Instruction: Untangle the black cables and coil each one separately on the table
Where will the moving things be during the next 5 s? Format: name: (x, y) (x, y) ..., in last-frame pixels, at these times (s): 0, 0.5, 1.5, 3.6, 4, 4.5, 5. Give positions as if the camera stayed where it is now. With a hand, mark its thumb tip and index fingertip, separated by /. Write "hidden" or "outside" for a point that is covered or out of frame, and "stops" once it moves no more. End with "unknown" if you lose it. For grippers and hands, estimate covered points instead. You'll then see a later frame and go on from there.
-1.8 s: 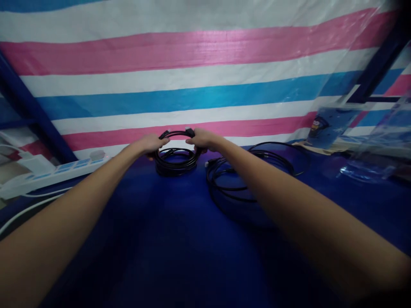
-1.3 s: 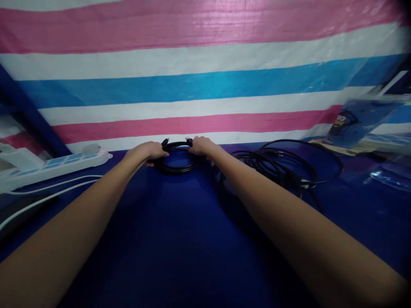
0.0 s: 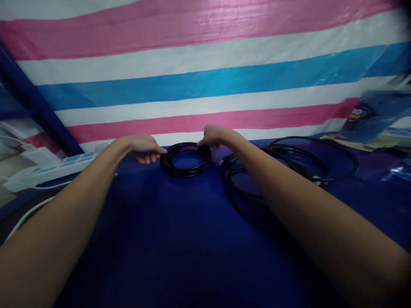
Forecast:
black HDMI cable: (186, 157) (170, 164) stops
black HDMI cable: (262, 178) (262, 178) (262, 178) (250, 167) (244, 160) (281, 173) (330, 171)
left hand: (170, 153)/(158, 160) (170, 153)/(146, 161) (281, 196)/(238, 207) (268, 117)/(258, 156) (239, 112)/(254, 155) (272, 149)/(240, 155) unknown
right hand: (199, 147)/(207, 147) (197, 148)/(207, 151) (358, 307)/(322, 262) (356, 140)/(352, 155) (385, 146)/(334, 176) unknown

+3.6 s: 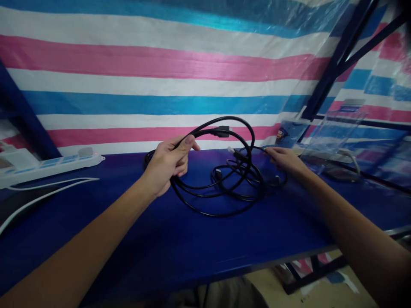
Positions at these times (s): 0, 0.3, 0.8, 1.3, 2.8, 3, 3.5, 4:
black HDMI cable: (213, 167) (208, 162) (232, 171) (252, 167) (227, 150) (236, 176) (227, 167) (232, 153)
black HDMI cable: (252, 171) (252, 171) (252, 171) (252, 171) (252, 171) (252, 171) (252, 171) (237, 174)
left hand: (195, 135)/(196, 151) (189, 131)/(196, 151) (206, 149)/(193, 152) (217, 142)/(212, 140) (229, 71)/(222, 93) (204, 130)/(206, 141) (227, 145)/(221, 151) (223, 137)/(224, 157)
right hand: (265, 149)/(265, 158) (253, 149)/(243, 165) (290, 129)/(293, 145) unknown

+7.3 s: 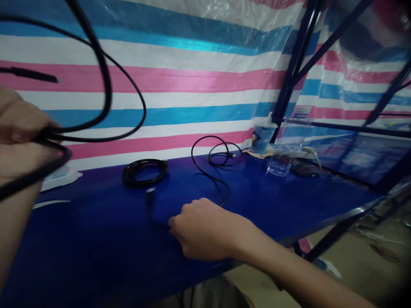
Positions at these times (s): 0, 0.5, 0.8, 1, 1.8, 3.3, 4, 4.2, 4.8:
black HDMI cable: hidden hidden hidden (46, 126) (114, 123) (163, 177) stops
black HDMI cable: (211, 169) (230, 157) (216, 154) stops
right hand: (182, 234)/(184, 236) (231, 141)/(231, 149) (168, 183)/(167, 173) (149, 178)/(148, 179) (123, 230)/(83, 210) (175, 166)/(178, 166) (176, 178)/(178, 175) (173, 171)/(175, 166) (175, 179)/(173, 181)

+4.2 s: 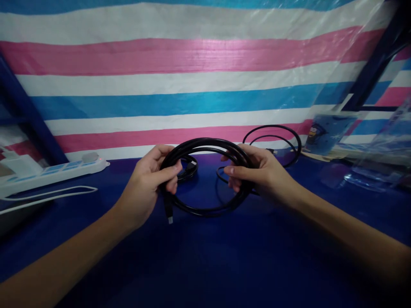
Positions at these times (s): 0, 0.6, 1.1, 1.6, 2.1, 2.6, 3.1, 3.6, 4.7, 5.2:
black HDMI cable: (206, 176) (202, 176) (205, 169) (192, 182) (184, 180) (170, 136) (198, 171) (197, 177) (196, 171) (194, 173)
left hand: (185, 166)/(178, 156) (182, 161)/(185, 169) (188, 152)/(182, 140) (179, 160)/(175, 164) (180, 152)/(174, 172) (144, 123)/(154, 152) (192, 164)/(178, 179) (194, 177)/(168, 197) (196, 172)/(190, 173) (183, 158)/(166, 187)
right hand: (222, 171)/(221, 163) (218, 182)/(213, 184) (219, 159)/(217, 172) (192, 167)/(202, 178) (202, 164)/(201, 166) (196, 145)/(191, 155) (213, 162)/(212, 163) (209, 168)/(203, 171) (211, 164)/(204, 165) (207, 164)/(203, 166)

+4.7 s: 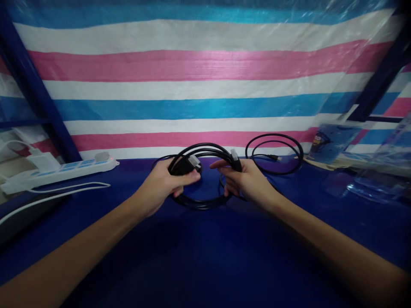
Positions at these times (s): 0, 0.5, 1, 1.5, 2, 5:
black HDMI cable: (203, 175) (201, 177) (178, 162) (180, 167) (171, 169) (171, 169)
black HDMI cable: (274, 156) (274, 156) (274, 156) (274, 156) (274, 156) (234, 215)
left hand: (203, 177)/(197, 177) (191, 162)/(175, 188) (169, 161)/(162, 162) (172, 167)/(167, 165) (180, 136)/(173, 153) (231, 188)/(212, 207)
right hand: (216, 169)/(210, 170) (212, 169)/(208, 170) (189, 160)/(191, 162) (189, 168)/(189, 166) (241, 204)/(249, 200) (244, 180)/(222, 160)

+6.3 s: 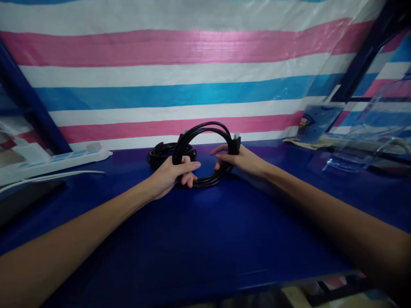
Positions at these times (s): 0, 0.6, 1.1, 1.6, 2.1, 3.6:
black HDMI cable: (205, 155) (204, 166) (204, 157) (206, 155) (206, 152) (215, 144)
left hand: (202, 164)/(185, 176) (197, 160)/(176, 177) (199, 162)/(176, 177) (197, 147)/(173, 167) (196, 143)/(181, 158) (195, 153)/(193, 154)
right hand: (215, 156)/(212, 156) (210, 157)/(202, 156) (214, 155)/(209, 156) (215, 153)/(209, 154) (216, 148)/(210, 150) (226, 128)/(232, 149)

